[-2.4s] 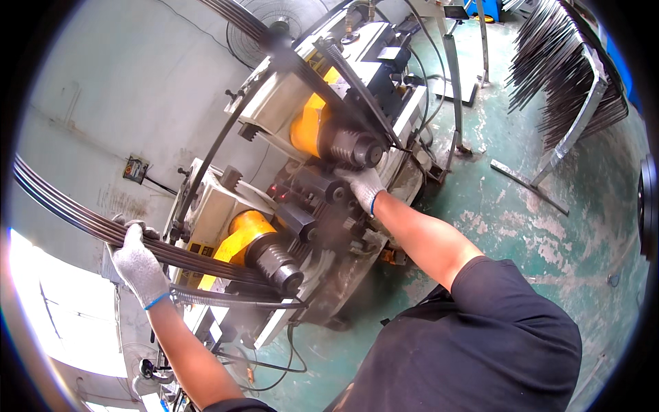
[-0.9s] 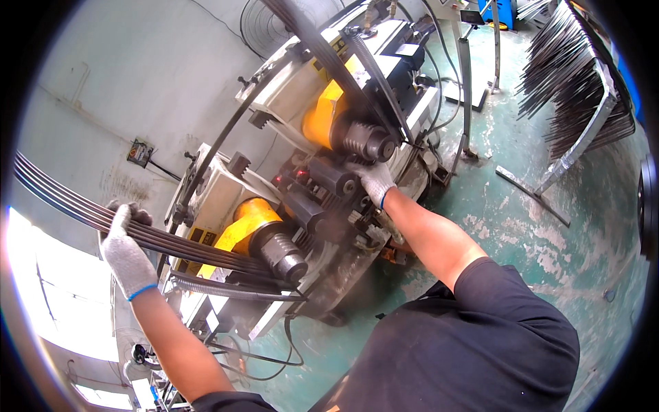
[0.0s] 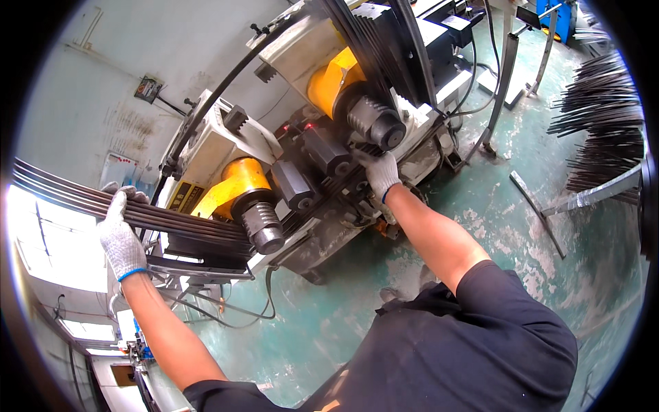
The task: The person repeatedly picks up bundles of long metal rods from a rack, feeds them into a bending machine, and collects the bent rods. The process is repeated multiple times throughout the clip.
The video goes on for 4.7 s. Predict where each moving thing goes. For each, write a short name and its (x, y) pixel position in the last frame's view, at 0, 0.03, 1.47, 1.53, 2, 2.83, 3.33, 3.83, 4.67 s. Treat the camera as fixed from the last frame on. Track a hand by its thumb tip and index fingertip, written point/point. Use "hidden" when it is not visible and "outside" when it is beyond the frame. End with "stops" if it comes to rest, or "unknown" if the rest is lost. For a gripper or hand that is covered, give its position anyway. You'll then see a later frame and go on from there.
bundle of long dark metal rods: (325, 196) (326, 196) (626, 212) (634, 202) hidden hidden hidden hidden hidden
left hand: (120, 194)/(117, 184) (121, 194)/(117, 184) (443, 318)/(447, 316) (462, 313)/(466, 311) (616, 211)/(614, 200) unknown
right hand: (363, 159)/(354, 154) (364, 159)/(355, 154) (626, 223)/(627, 221) (636, 218)/(636, 217) unknown

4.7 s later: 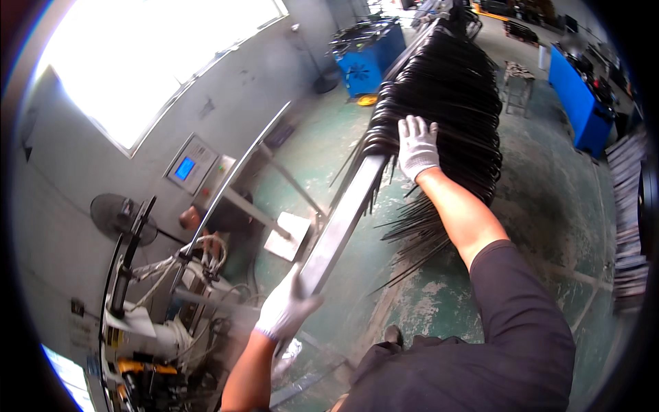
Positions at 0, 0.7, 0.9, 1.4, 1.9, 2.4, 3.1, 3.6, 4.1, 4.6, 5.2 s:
left hand: (321, 300)/(298, 267) outside outside outside outside unknown
right hand: (403, 141)/(403, 121) (272, 366)/(256, 354) (272, 348)/(257, 338) (358, 392)/(360, 388) outside outside outside unknown

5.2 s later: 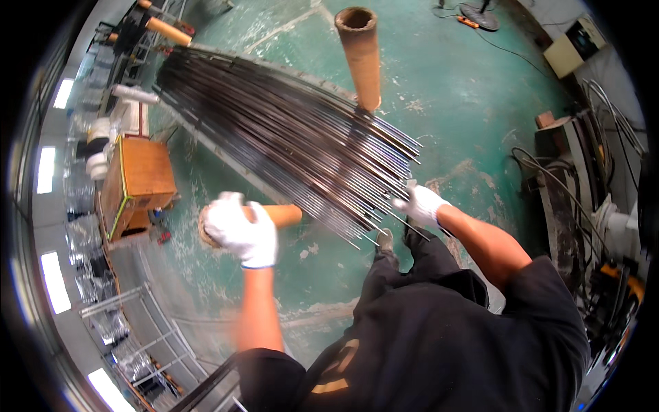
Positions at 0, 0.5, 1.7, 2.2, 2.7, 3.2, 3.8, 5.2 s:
bundle of long dark metal rods: (304, 147) (385, 234) (600, 318) (615, 304) (613, 308) (608, 311) (600, 300) (611, 223)
left hand: (256, 205)/(240, 196) (345, 179)/(357, 187) (631, 246)/(631, 246) (633, 186)/(629, 190) (630, 230)/(627, 233) (625, 189)/(624, 191) (625, 194)/(625, 200) (581, 63)/(578, 62)
right hand: (395, 204)/(410, 204) (499, 351)/(505, 352) (583, 346)/(585, 344) (599, 349)/(599, 346) (606, 335)/(606, 331) (603, 334)/(603, 331) (589, 342)/(593, 340) (543, 313)/(539, 310)

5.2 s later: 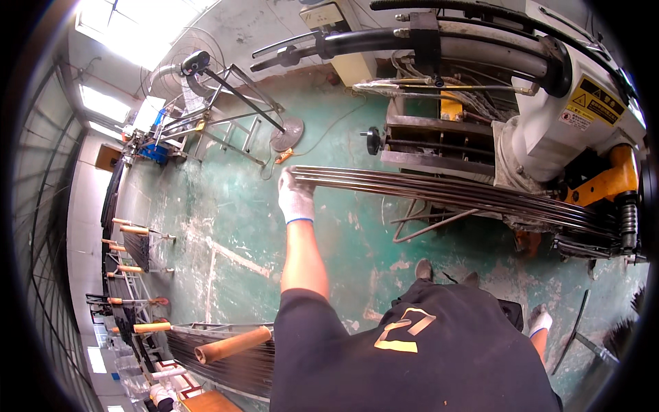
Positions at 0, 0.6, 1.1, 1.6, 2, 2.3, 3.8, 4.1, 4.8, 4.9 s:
bundle of long dark metal rods: (505, 203) (494, 197) (496, 198) (497, 205) (542, 218) (597, 213) (597, 213) (597, 213) (614, 219) (610, 223)
left hand: (287, 171)/(291, 167) (295, 173)/(297, 165) (299, 172)/(294, 165) (299, 174)/(299, 168) (280, 187)/(294, 178) (389, 218)/(404, 218) (460, 232)/(461, 228) (457, 193)/(461, 184) unknown
right hand: (544, 305)/(538, 306) (542, 289)/(537, 294) (541, 287)/(537, 293) (534, 291)/(531, 297) (536, 292)/(532, 297) (535, 310)/(533, 315) (567, 305)/(564, 307) (586, 294)/(582, 295) (640, 230)/(638, 225) (639, 222)/(638, 216)

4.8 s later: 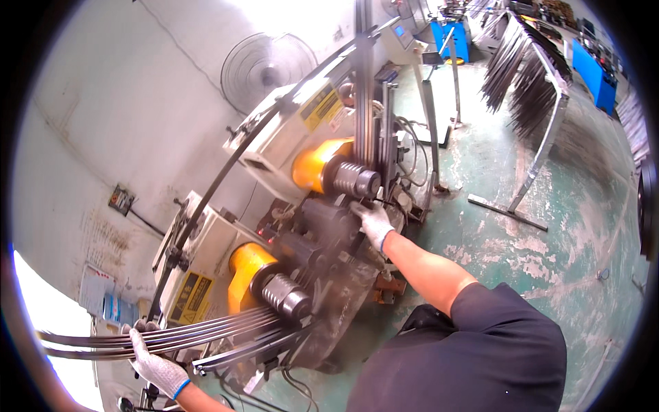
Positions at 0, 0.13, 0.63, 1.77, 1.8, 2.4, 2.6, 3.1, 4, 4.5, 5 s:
bundle of long dark metal rods: (324, 263) (332, 265) (329, 231) (328, 235) (327, 236) (334, 252) (336, 246) (336, 253) (401, 269) (559, 143) (548, 82)
left hand: (129, 330)/(129, 321) (130, 304)/(125, 294) (159, 234)/(147, 224) (157, 236)/(153, 237) (157, 237)/(154, 238) (146, 251)/(142, 242) (155, 264)/(146, 252) (155, 271)/(148, 258) (206, 381)/(205, 369) (461, 329)/(464, 322) (535, 233)/(528, 231)
right hand: (353, 204)/(354, 200) (345, 205)/(347, 197) (335, 201)/(338, 193) (336, 206)/(336, 200) (335, 206)/(336, 200) (347, 212)/(346, 207) (346, 219)/(342, 211) (346, 214)/(346, 215) (404, 231)/(401, 231) (558, 139)/(558, 137) (559, 85)/(558, 79)

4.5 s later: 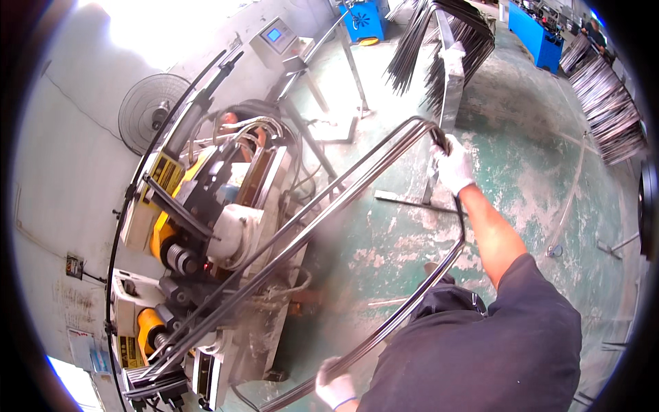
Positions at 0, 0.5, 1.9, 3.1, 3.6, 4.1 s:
bundle of long dark metal rods: (443, 146) (446, 54) (436, 58) hidden hidden hidden
left hand: (320, 369)/(324, 362) (397, 275)/(391, 271) (326, 162)/(320, 156) (289, 102)/(286, 100) stops
right hand: (434, 147)/(436, 143) (459, 57)/(459, 49) (379, 154)/(376, 150) (302, 62)/(300, 59) stops

